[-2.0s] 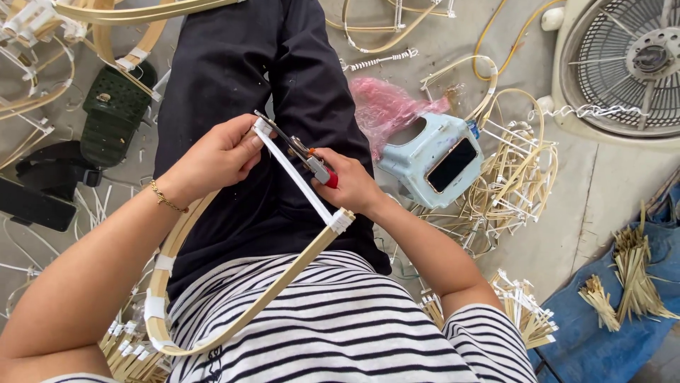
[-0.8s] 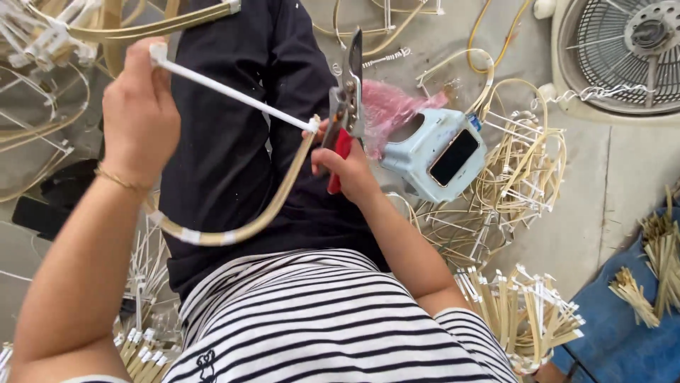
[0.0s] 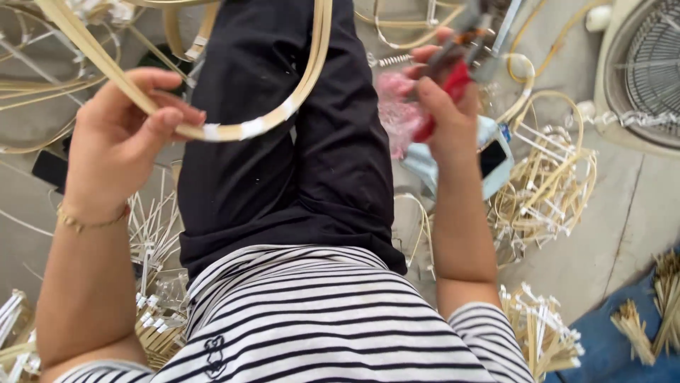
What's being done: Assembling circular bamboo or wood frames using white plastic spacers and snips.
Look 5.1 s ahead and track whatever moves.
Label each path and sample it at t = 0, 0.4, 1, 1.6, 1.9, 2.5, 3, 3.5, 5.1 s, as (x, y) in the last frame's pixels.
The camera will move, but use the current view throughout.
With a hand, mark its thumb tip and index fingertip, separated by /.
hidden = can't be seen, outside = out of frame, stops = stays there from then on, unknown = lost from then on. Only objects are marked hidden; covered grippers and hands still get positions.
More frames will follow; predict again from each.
U-shaped bamboo frame with white crossbar: (228, 132) (236, 111) hidden hidden hidden hidden hidden hidden hidden
U-shaped bamboo frame with white crossbar: (395, 23) (395, 23) (395, 23) (395, 23) (395, 23) (395, 23) outside (562, 30) (256, 156)
red-handled snips: (448, 80) (416, 139) (400, 125) (393, 121) stops
small crumpled black piece: hidden hidden (369, 111) (370, 106) (369, 104) hidden hidden hidden (415, 114)
left hand: (180, 111)/(179, 85) (154, 104)/(152, 79) (275, 116)/(250, 68) (269, 105)/(249, 69) (269, 102)/(250, 66) (270, 96)/(247, 61) (279, 97)/(259, 57) (390, 58)/(423, 26) (166, 120)/(181, 162)
right hand: (422, 90)/(439, 41) (403, 157)/(413, 143) (389, 145)/(419, 136) (371, 122)/(371, 118) (379, 109)/(379, 103) (388, 81)/(390, 69) (389, 23)/(392, 25) (431, 91)/(435, 64) (381, 160)/(394, 149)

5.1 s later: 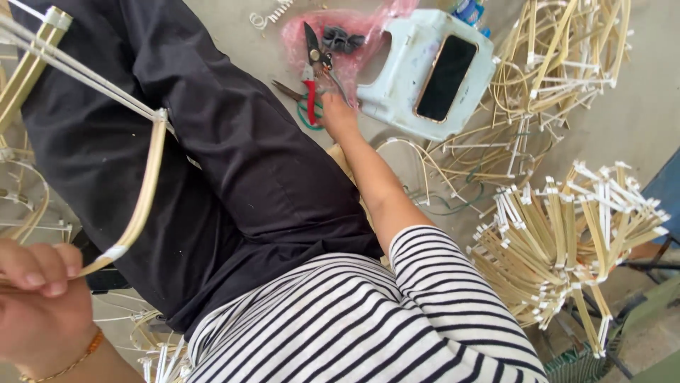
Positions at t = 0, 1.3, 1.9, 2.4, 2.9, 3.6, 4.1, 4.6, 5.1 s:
U-shaped bamboo frame with white crossbar: (130, 234) (114, 167) (150, 163) (321, 116) (292, 144) (227, 143) stops
green-handled scissors: (304, 106) (207, 246) (322, 110) hidden hidden hidden hidden (327, 131) (342, 105)
long white plastic strip: hidden hidden hidden hidden hidden (22, 278) (151, 194) (133, 159) (110, 115)
left hand: outside/(40, 299) (104, 225)/(144, 182) (181, 221)/(152, 196) (105, 234)/(108, 226) (162, 258)/(160, 263) (143, 300)/(134, 298) unknown
right hand: (320, 120)/(326, 102) (248, 240)/(203, 274) (305, 120)/(321, 111) (290, 94)/(290, 74) (262, 76)/(250, 52) (167, 278)/(162, 251) (358, 121)/(377, 115) (307, 87)/(313, 81) (347, 117)/(348, 109)

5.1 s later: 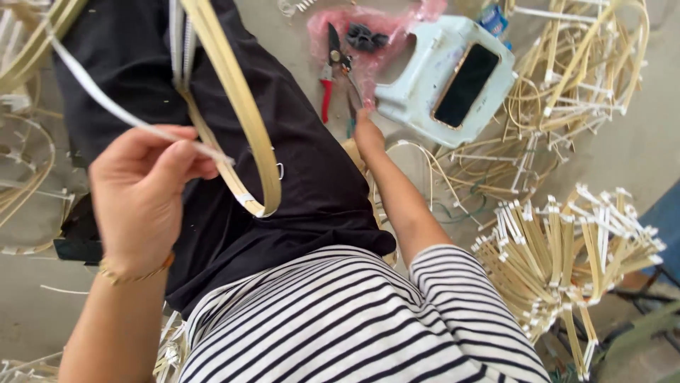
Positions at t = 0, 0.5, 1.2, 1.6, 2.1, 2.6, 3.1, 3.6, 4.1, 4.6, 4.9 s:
U-shaped bamboo frame with white crossbar: (253, 138) (253, 138) (253, 138) (253, 138) (253, 138) (253, 138) (253, 164) (185, 197) (193, 174) (187, 182) (197, 184)
green-handled scissors: (354, 110) (345, 144) (324, 106) (305, 154) stops
long white plastic strip: (122, 112) (119, 116) (87, 121) (120, 124) (151, 234) (116, 140) outside (109, 60) (95, 76) (186, 85) (269, 203)
left hand: (177, 140)/(186, 138) (180, 139)/(196, 134) (160, 166)/(172, 163) (177, 224)/(175, 224) (35, 293)/(27, 294) outside (234, 229)/(217, 212) (88, 243)/(106, 230) (134, 215)/(138, 216) (139, 238)/(130, 212) (137, 232)/(147, 220)
right hand: (357, 122)/(359, 115) (322, 160)/(328, 124) (323, 122)/(326, 91) (249, 190)/(223, 159) (247, 198)/(235, 182) (434, 60)/(430, 65) (616, 16)/outside (143, 156)/(130, 157) (135, 166)/(130, 158) (176, 188)/(165, 186) (181, 256)/(180, 274)

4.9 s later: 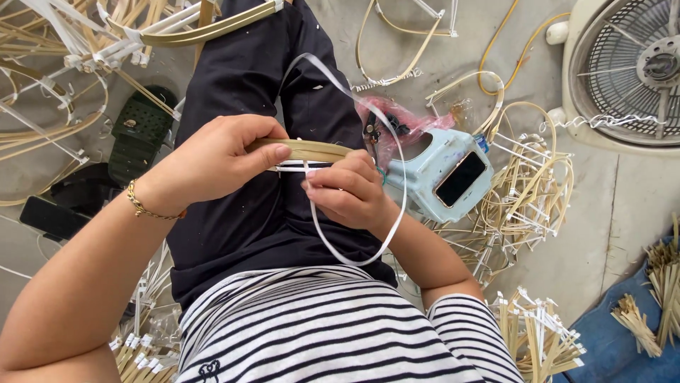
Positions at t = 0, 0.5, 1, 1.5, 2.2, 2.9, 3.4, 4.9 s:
U-shaped bamboo frame with white crossbar: (306, 150) (301, 151) (302, 152) (309, 165) (307, 152) (319, 162) (324, 154) (322, 160)
long white plastic strip: (398, 160) (395, 201) (357, 53) (262, 65) (295, 152) (252, 151) (333, 99) (329, 87)
left hand: (288, 154)/(286, 152) (289, 166)/(295, 138) (294, 165)/(305, 145) (293, 179)/(291, 145) (292, 162)/(287, 152) (298, 182)/(298, 156) (291, 166)/(303, 143) (288, 171)/(297, 147)
right hand: (301, 186)/(312, 191) (298, 174)/(301, 180) (313, 146)/(318, 141) (287, 145)/(295, 149) (297, 177)/(295, 183) (296, 110)/(304, 127) (346, 57)/(354, 66) (356, 59)/(359, 76)

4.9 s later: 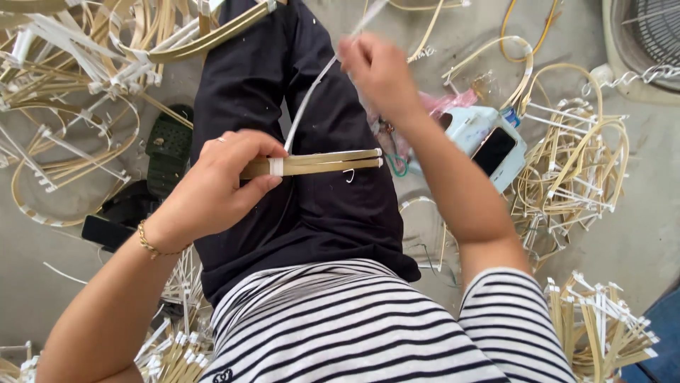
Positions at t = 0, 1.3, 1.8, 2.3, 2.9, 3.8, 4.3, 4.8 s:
U-shaped bamboo frame with white crossbar: (303, 164) (298, 143) (237, 145) (210, 138) (268, 140) (247, 131) (278, 131) (283, 131)
long white plastic strip: (317, 83) (325, 64) (304, 97) (304, 93) (375, 89) (333, 76) (366, 85) (365, 118)
left hand: (276, 177)/(282, 153) (244, 154)/(267, 130) (222, 133)/(237, 121) (209, 149)/(226, 138) (236, 152)/(263, 150) (251, 160)/(261, 167) (255, 153)/(272, 156) (256, 148)/(277, 146)
right hand: (340, 49)/(348, 67) (340, 47)/(337, 50) (307, 126)/(305, 136) (589, 41)/(572, 36) (259, 135)/(258, 110) (263, 138)/(259, 121) (270, 146)/(258, 121) (268, 147)/(259, 131)

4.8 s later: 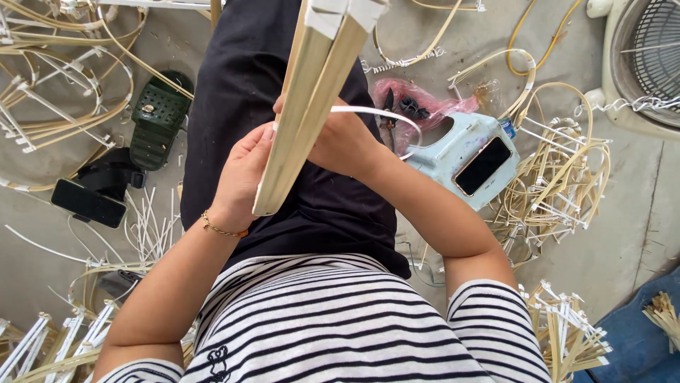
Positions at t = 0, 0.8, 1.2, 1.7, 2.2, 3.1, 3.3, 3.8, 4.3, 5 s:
U-shaped bamboo frame with white crossbar: (301, 117) (249, 116) (241, 92) (217, 148) (215, 171) (313, 193) (314, 197) (336, 196) (338, 144) (312, 220)
green-handled scissors: (398, 159) (398, 159) (398, 159) (398, 159) (398, 159) (394, 159) (417, 157) (388, 167) (399, 164) hidden
long white plastic strip: (388, 115) (356, 64) (285, 185) (241, 219) (238, 186) (393, 218) (397, 209) (397, 199) (364, 172) hidden
left hand: (271, 131)/(292, 131) (261, 123)/(275, 128) (235, 102)/(240, 102) (259, 85)/(273, 80) (263, 85)/(276, 82) (348, 107)/(348, 95) (348, 104)/(346, 99) (357, 112)/(350, 108) (297, 91)/(285, 44) (259, 130)/(254, 95)
right hand: (285, 131)/(279, 113) (276, 155)/(275, 132) (305, 184)/(308, 179) (285, 170)/(282, 160) (318, 210)/(315, 214) (395, 175)/(395, 151) (399, 165)/(418, 148) (366, 173)/(384, 150) (409, 137)/(409, 120) (395, 141)/(375, 123)

